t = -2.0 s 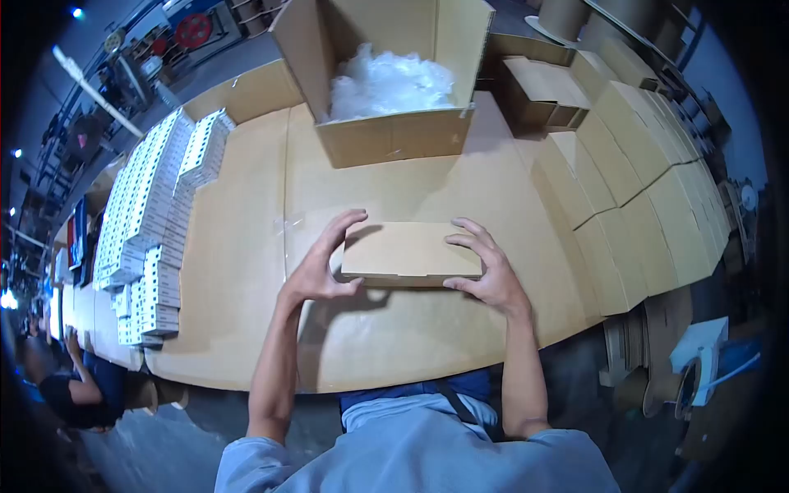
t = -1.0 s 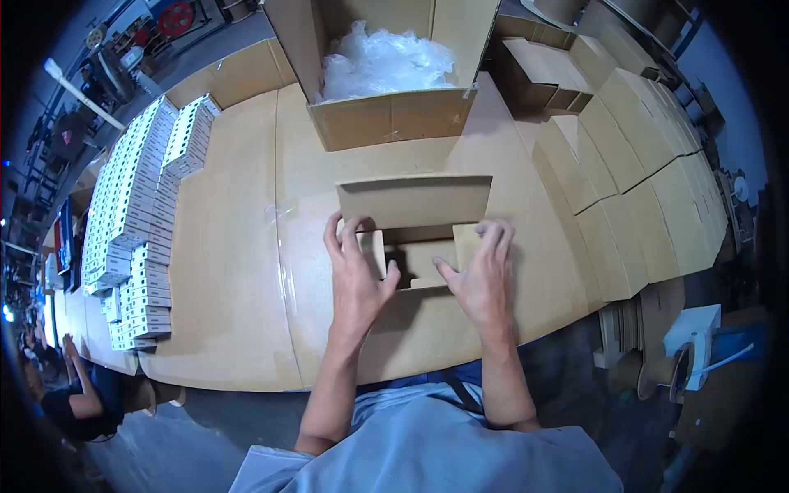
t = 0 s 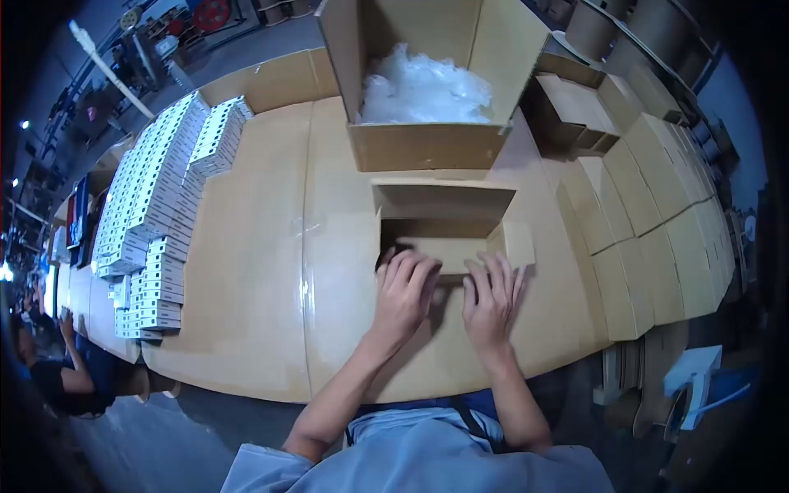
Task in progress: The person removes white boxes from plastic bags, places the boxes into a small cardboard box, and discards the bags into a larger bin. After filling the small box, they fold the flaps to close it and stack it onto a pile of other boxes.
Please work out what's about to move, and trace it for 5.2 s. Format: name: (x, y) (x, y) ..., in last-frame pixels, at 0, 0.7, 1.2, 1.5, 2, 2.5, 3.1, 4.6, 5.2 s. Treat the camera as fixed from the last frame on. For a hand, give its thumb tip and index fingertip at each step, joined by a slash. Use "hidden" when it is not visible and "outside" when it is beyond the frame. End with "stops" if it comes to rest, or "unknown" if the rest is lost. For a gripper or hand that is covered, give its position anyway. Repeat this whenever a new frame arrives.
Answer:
small cardboard box: (441, 246) (437, 171) stops
white box with logo: hidden hidden (199, 173) (243, 176) (431, 212) (483, 211) (453, 168) (445, 267) (447, 284)
clear plastic bag: hidden hidden hidden hidden hidden hidden (423, 211) (404, 277) (407, 286)
left hand: (432, 277)/(436, 262) (314, 206)/(312, 188) (213, 175)/(204, 160) (247, 203)/(238, 192) (371, 133)/(380, 117) (376, 63)/(378, 62) (421, 182)/(416, 186) (386, 267)/(370, 257) (413, 244)/(401, 240)
right hand: (469, 282)/(471, 264) (459, 200)/(460, 175) (410, 212)/(400, 175) (326, 248)/(327, 202) (436, 224)/(426, 220) (485, 231)/(476, 223) (436, 199)/(445, 188) (436, 284)/(431, 289) (429, 304)/(437, 302)

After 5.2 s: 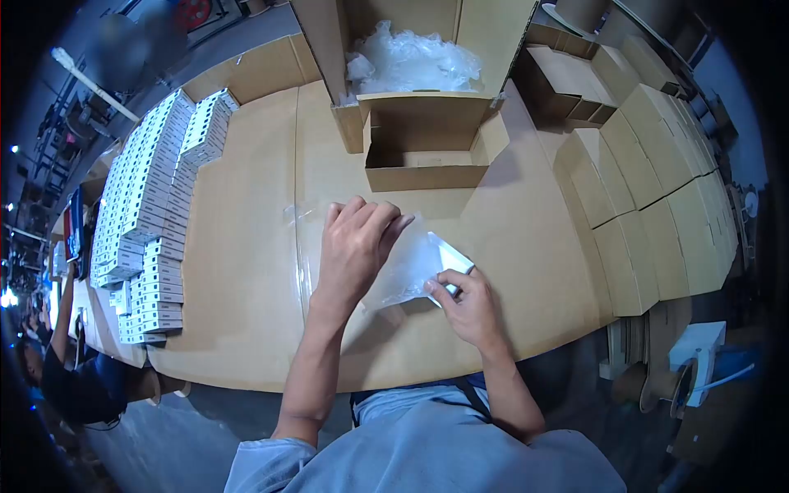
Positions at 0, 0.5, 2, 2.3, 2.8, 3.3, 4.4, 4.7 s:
white box with logo: (444, 264) (454, 260) (440, 199) (438, 229) (445, 227) (427, 238) (409, 238) (400, 242)
clear plastic bag: (402, 269) (405, 265) (422, 281) (413, 278) (414, 279) (407, 274) (406, 280) (397, 277)
left hand: (405, 225)/(392, 221) (404, 251)/(394, 241) (425, 301)/(405, 263) (416, 293)/(397, 257) (415, 295)/(399, 263) (411, 290)/(391, 261) (414, 287)/(396, 251) (372, 256)/(385, 248)
right hand: (427, 285)/(435, 283) (433, 287)/(443, 285) (457, 220)/(492, 188) (456, 227)/(479, 205) (454, 214)/(465, 193) (426, 222)/(424, 203) (419, 215)/(426, 203) (424, 236)/(431, 216)

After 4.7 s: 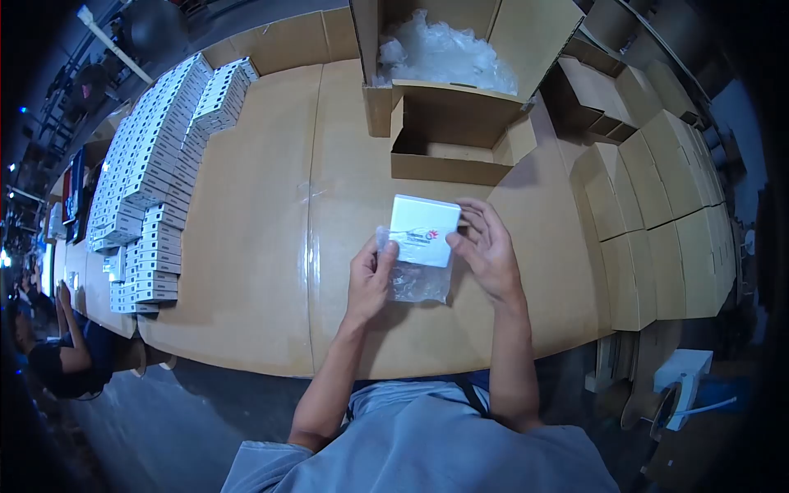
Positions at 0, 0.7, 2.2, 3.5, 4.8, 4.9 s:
white box with logo: (423, 232) (425, 243) (411, 244) (514, 134) (499, 143) (499, 143)
clear plastic bag: (415, 266) (424, 247) (411, 240) (513, 129) (498, 141) (498, 141)
left hand: (391, 242)/(404, 236) (388, 235)/(396, 205) (381, 228)/(396, 231) (418, 197)/(418, 155) (207, 128)/(205, 115) (207, 132)/(205, 125)
right hand: (450, 228)/(458, 208) (464, 248)/(462, 242) (466, 241)/(466, 229) (518, 155)/(528, 141) (506, 160)/(514, 146) (503, 160)/(522, 143)

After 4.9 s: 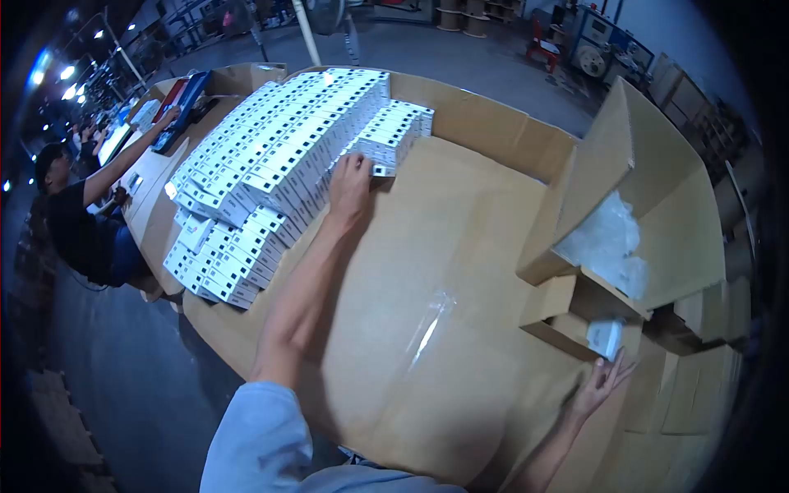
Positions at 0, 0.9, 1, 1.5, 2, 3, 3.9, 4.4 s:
white box with logo: (359, 165) (615, 355) (632, 343) (679, 253) (672, 232) (693, 218) (607, 400) (569, 409)
clear plastic bag: hidden hidden hidden (656, 239) (646, 200) (654, 211) (564, 390) (529, 413)
left hand: (367, 174)/(369, 165) (599, 204)/(596, 204) (577, 200)/(574, 195) (656, 227)/(645, 232) (640, 162)/(644, 162) (666, 193)/(658, 179) (562, 379)/(567, 375) (516, 399)/(516, 395)
right hand: (605, 360)/(623, 349) (605, 372)/(608, 362) (622, 363)/(623, 352) (656, 260)/(660, 251) (655, 235)/(654, 236) (674, 220)/(674, 217) (569, 421)/(570, 422) (543, 433)/(544, 420)

